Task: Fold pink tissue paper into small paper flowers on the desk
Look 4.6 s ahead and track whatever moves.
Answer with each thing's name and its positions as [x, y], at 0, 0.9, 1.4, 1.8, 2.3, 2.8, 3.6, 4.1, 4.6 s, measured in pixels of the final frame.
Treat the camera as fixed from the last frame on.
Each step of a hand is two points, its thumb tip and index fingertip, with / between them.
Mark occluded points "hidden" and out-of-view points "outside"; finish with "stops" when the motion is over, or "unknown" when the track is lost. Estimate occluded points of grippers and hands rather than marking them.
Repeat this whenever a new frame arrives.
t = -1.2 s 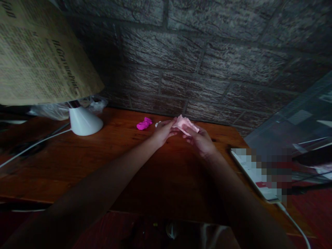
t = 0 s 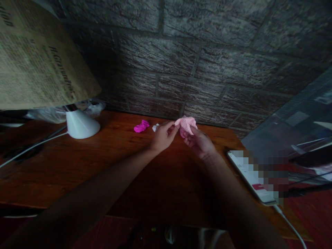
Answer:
left hand: [180, 128]/[181, 127] [186, 132]/[185, 126] [179, 127]/[180, 121] [180, 123]/[179, 123] [178, 122]/[178, 120] [177, 122]/[175, 120] [179, 131]/[180, 118] [182, 134]/[183, 122] [179, 124]/[178, 118]
right hand: [186, 125]/[186, 126] [182, 127]/[183, 126] [180, 129]/[184, 123] [184, 126]/[185, 124] [186, 124]/[185, 122] [183, 127]/[185, 117] [181, 137]/[182, 119] [182, 133]/[181, 128] [184, 128]/[184, 122]

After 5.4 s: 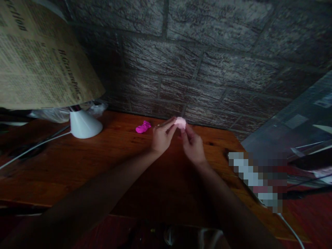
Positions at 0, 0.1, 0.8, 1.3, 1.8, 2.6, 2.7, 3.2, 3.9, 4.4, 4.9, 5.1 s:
left hand: [178, 127]/[180, 120] [180, 130]/[184, 119] [183, 127]/[183, 116] [182, 131]/[181, 120] [183, 133]/[183, 124] [181, 127]/[183, 124] [181, 127]/[183, 124] [180, 125]/[182, 120] [181, 131]/[181, 128] [178, 127]/[178, 123] stops
right hand: [180, 131]/[178, 120] [181, 130]/[182, 117] [183, 128]/[181, 122] [179, 131]/[178, 128] [181, 134]/[179, 132] [180, 134]/[180, 133] [181, 133]/[181, 133] [181, 132]/[182, 135] [181, 132]/[183, 137] [183, 130]/[185, 135] [183, 130]/[183, 134] [184, 129]/[184, 131]

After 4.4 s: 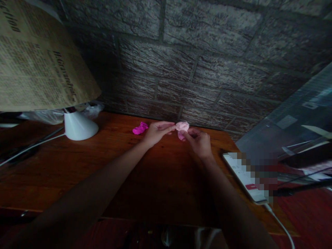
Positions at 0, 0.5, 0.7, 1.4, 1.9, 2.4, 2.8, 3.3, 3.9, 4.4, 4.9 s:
left hand: [176, 129]/[175, 124] [176, 126]/[176, 126] [178, 128]/[177, 125] [178, 129]/[179, 127] [179, 130]/[182, 127] [176, 122]/[181, 127] [180, 124]/[182, 127] [181, 125]/[180, 122] [180, 126]/[180, 125] [180, 126]/[181, 125] [179, 126]/[181, 129]
right hand: [180, 131]/[182, 136] [180, 131]/[180, 135] [181, 130]/[181, 133] [182, 127]/[180, 130] [183, 127]/[181, 129] [183, 127]/[180, 130] [183, 127]/[183, 123] [183, 126]/[177, 130] [182, 127]/[180, 128] [185, 125]/[182, 122] [184, 127]/[182, 125]

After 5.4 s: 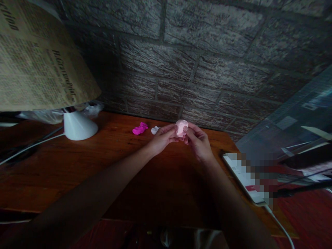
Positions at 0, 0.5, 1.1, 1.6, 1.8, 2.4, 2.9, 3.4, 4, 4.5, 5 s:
left hand: [180, 128]/[182, 128] [179, 125]/[182, 131] [178, 125]/[180, 132] [180, 128]/[182, 130] [180, 127]/[181, 129] [182, 130]/[183, 126] [181, 128]/[178, 121] [178, 124]/[176, 123] [180, 127]/[180, 119] [181, 128]/[178, 122] [180, 130]/[178, 124]
right hand: [184, 128]/[182, 124] [187, 128]/[184, 125] [189, 127]/[184, 131] [187, 129]/[183, 131] [187, 128]/[182, 128] [186, 129]/[184, 122] [182, 129]/[178, 125] [182, 130]/[179, 128] [184, 129]/[185, 127] [185, 127]/[187, 120] [181, 129]/[178, 130]

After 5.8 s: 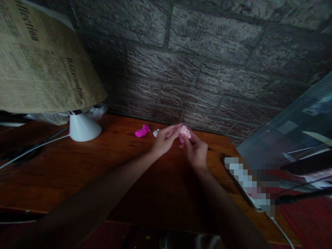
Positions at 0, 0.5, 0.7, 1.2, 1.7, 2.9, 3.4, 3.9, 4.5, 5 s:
light pink tissue paper: [185, 131] [176, 128] [179, 128] [176, 127] [176, 127] [175, 129] [180, 132] [179, 130] [179, 129] [182, 130]
left hand: [181, 130]/[183, 125] [173, 123]/[174, 121] [180, 133]/[179, 121] [181, 134]/[179, 123] [181, 134]/[177, 125] [179, 136]/[176, 123] [182, 140]/[181, 125] [181, 138]/[180, 122] [180, 133]/[177, 124] [184, 136]/[180, 129]

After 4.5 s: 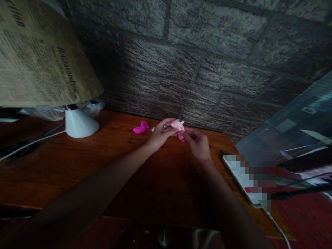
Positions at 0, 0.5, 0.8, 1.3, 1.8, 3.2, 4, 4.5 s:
left hand: [179, 130]/[176, 121] [184, 133]/[179, 125] [183, 132]/[179, 126] [182, 133]/[176, 127] [180, 133]/[176, 127] [180, 133]/[177, 126] stops
right hand: [181, 131]/[180, 129] [187, 129]/[186, 129] [196, 125]/[195, 126] [188, 128]/[187, 125] [184, 129]/[183, 128] stops

